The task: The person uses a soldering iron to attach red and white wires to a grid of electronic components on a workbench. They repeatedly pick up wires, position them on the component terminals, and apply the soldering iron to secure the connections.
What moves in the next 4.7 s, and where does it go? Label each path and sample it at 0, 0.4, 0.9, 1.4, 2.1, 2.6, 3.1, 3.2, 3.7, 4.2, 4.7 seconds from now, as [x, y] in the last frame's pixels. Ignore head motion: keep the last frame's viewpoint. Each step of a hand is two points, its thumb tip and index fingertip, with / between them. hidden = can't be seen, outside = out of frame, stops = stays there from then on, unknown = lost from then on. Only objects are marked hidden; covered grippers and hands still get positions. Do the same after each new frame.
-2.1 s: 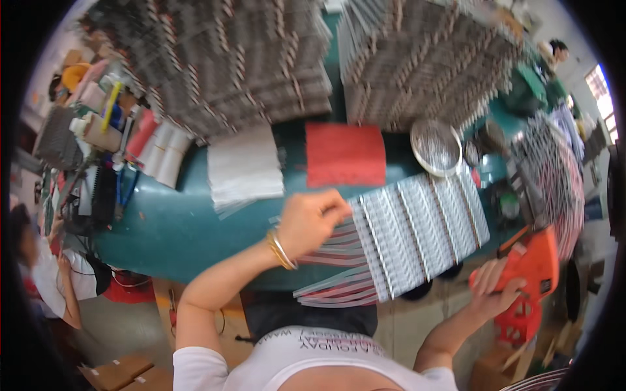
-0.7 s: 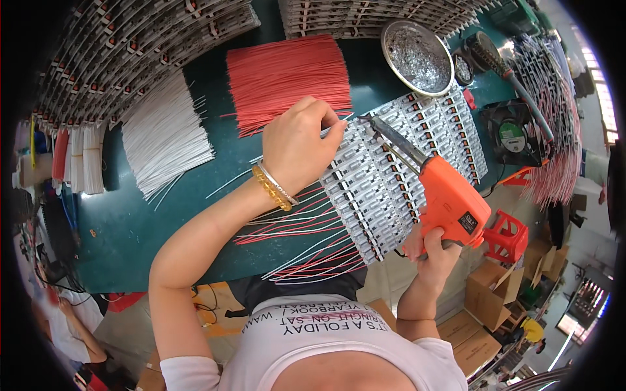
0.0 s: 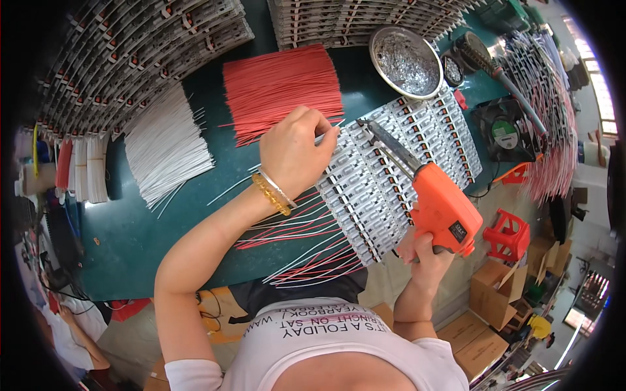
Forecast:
orange soldering gun: [442, 203] [459, 224] [440, 214] [440, 217] [442, 227] [443, 229] [439, 228] [440, 231] [436, 233] [431, 237] [438, 241]
white wire: [321, 135] [322, 145] [328, 147] [331, 146] [340, 153] [340, 153] [340, 154] [340, 154] [335, 154] [326, 151] hidden
left hand: [332, 131]/[321, 136] [340, 140]/[330, 144] [341, 140]/[332, 147] [342, 140]/[333, 147] [346, 152]/[341, 153] unknown
right hand: [424, 229]/[422, 205] [438, 251]/[436, 220] [418, 243]/[418, 221] [413, 246]/[421, 221] [424, 254]/[419, 232] [421, 257]/[418, 232] [415, 253]/[421, 231] [415, 256]/[421, 233] [408, 249]/[419, 232] [407, 257]/[409, 241] [413, 257]/[418, 239]

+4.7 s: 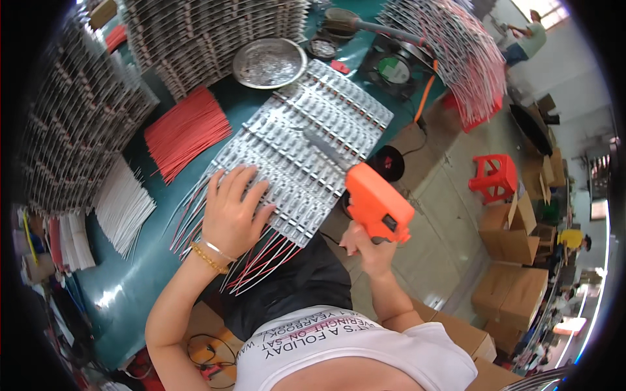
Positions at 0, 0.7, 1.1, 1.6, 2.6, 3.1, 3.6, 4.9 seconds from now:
orange soldering gun: [374, 197] [389, 88] [432, 161] [385, 203] [361, 216] [365, 211] [385, 213] [389, 226]
small bunch of white wires: hidden hidden hidden [169, 174] [224, 184] [226, 181] [225, 189] [230, 198]
left hand: [265, 206]/[263, 186] [256, 225]/[249, 207] [133, 193]/[129, 186] [168, 180]/[164, 182] [238, 176]/[228, 182] [238, 175]/[230, 180] [241, 182]/[234, 185] [244, 184]/[239, 188]
right hand: [354, 223]/[354, 204] [372, 115]/[370, 104] [410, 194]/[417, 167] [363, 237]/[355, 205] [338, 253]/[344, 224] [345, 245]/[344, 214] [367, 252]/[363, 218] [368, 263]/[365, 227]

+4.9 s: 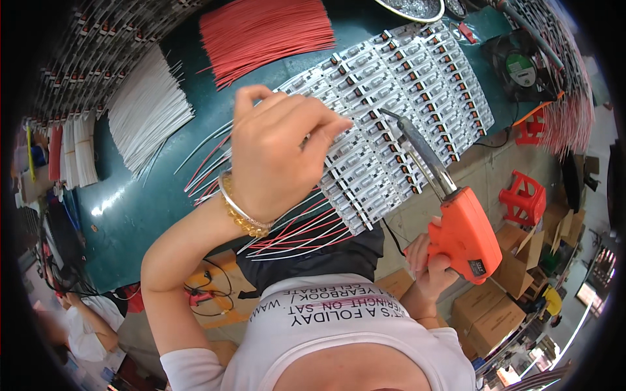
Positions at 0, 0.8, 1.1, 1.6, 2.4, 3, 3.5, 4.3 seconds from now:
orange soldering gun: [468, 230] [458, 231] [461, 233] [456, 236] [457, 238] [458, 246] [458, 246] [458, 254]
small bunch of white wires: [311, 135] [297, 138] [299, 136] [302, 147] [304, 148] [312, 153] [316, 158] [321, 165]
left hand: [337, 123]/[329, 125] [343, 129]/[333, 137] [343, 126]/[333, 134] [346, 142]/[337, 147] [345, 140]/[337, 145] [356, 149]/[346, 158] unknown
right hand: [438, 262]/[437, 216] [428, 264]/[428, 219] [435, 266]/[432, 215] [430, 270]/[429, 225] [430, 270]/[430, 223] [433, 279]/[431, 232] [427, 277]/[430, 235] [435, 285]/[431, 241]

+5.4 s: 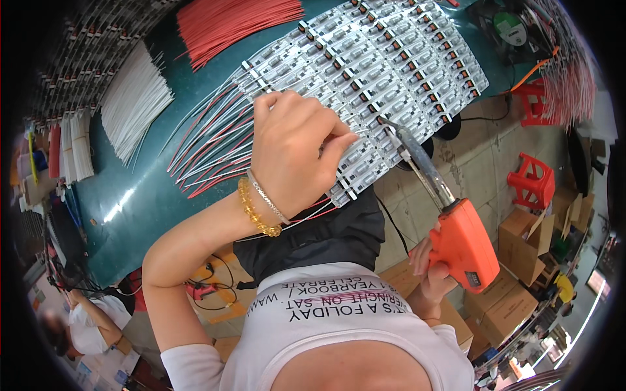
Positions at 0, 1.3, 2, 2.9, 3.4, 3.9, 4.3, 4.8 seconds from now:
orange soldering gun: [466, 239] [461, 245] [469, 243] [487, 232] [465, 261] [460, 257] [467, 256] [462, 266]
small bunch of white wires: [318, 145] [333, 153] [339, 155] [339, 155] hidden hidden hidden hidden
small bunch of white wires: hidden hidden hidden [142, 96] [312, 164] [311, 164] [312, 166] [316, 172]
left hand: [343, 135]/[337, 137] [350, 144]/[347, 144] [350, 143]/[350, 139] [146, 94]/[146, 93] [363, 156]/[352, 162] [363, 156]/[352, 162] [362, 154]/[353, 160] [367, 165]/[360, 173]
right hand: [439, 271]/[436, 218] [431, 277]/[433, 232] [442, 271]/[444, 221] [462, 261]/[456, 211] [442, 284]/[440, 242] [426, 285]/[436, 241] [444, 286]/[442, 235] [440, 297]/[440, 246]

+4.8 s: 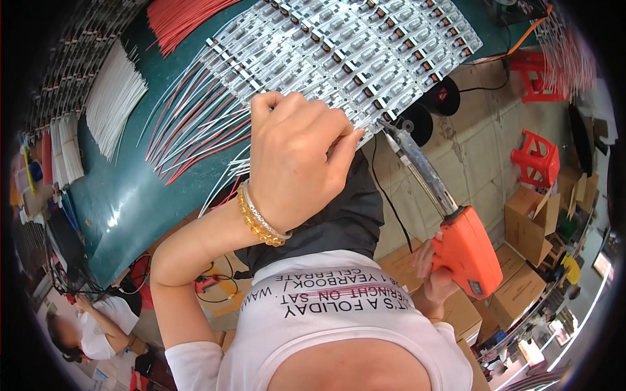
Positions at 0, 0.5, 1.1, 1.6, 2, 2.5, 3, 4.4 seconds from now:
orange soldering gun: [468, 246] [459, 246] [470, 244] [462, 241] [467, 244] [476, 238] [500, 184] [490, 133]
small bunch of white wires: [301, 149] [302, 146] [305, 150] [312, 151] [314, 152] [347, 151] [347, 151] hidden
left hand: [350, 133]/[341, 142] [350, 131]/[340, 137] [353, 130]/[342, 136] [353, 131]/[343, 137] [354, 132]/[343, 138] [309, 118]/[307, 118] [121, 83]/[116, 89] outside
right hand: [444, 282]/[441, 224] [427, 279]/[420, 248] [443, 275]/[441, 218] [428, 271]/[427, 236] [450, 255]/[439, 227] [451, 269]/[449, 211] [478, 212]/[467, 161] [454, 159]/[449, 123]

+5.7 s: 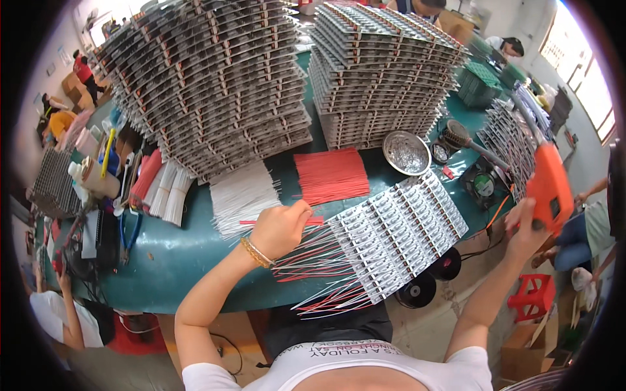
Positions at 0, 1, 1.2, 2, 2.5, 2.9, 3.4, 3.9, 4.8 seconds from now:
orange soldering gun: [549, 184] [478, 185] [476, 191] [429, 254] [428, 257] [428, 261] [408, 265] [440, 269] [440, 271]
small bunch of red wires: [284, 222] [297, 232] [305, 229] [326, 226] [327, 225] [323, 222] [335, 218] [325, 230] [325, 231]
left hand: [308, 214]/[307, 215] [315, 223]/[313, 223] [330, 221]/[325, 220] [351, 212]/[345, 215] [351, 212]/[345, 213] [348, 212]/[341, 212] [341, 215]/[339, 214] [350, 218]/[346, 216] [352, 220]/[349, 217]
right hand: [536, 195]/[529, 202] [463, 199]/[462, 197] [459, 204]/[456, 216] [417, 272]/[414, 266] [412, 277]/[414, 273] [402, 280]/[410, 270] [388, 288]/[405, 264] [421, 292]/[426, 276] [419, 292]/[424, 276]

